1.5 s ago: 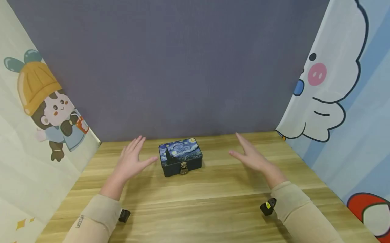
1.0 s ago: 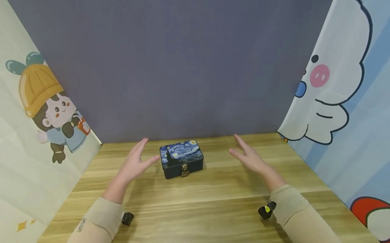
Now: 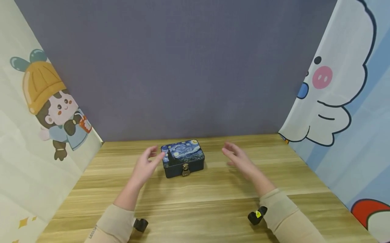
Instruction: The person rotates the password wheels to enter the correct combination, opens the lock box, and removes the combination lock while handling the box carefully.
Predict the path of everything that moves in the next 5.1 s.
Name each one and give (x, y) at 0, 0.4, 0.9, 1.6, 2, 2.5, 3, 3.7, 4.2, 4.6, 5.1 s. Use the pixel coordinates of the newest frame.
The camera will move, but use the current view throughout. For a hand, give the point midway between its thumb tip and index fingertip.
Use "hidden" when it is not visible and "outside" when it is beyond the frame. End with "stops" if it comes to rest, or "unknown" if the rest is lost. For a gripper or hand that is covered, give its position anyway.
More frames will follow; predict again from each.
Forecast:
left hand: (161, 150) (163, 152) (165, 156) (173, 164) (175, 169) (180, 174) (184, 176) (185, 178) stops
right hand: (226, 147) (220, 150) (214, 154) (206, 161) (202, 165) (198, 168) (194, 171) (193, 174) stops

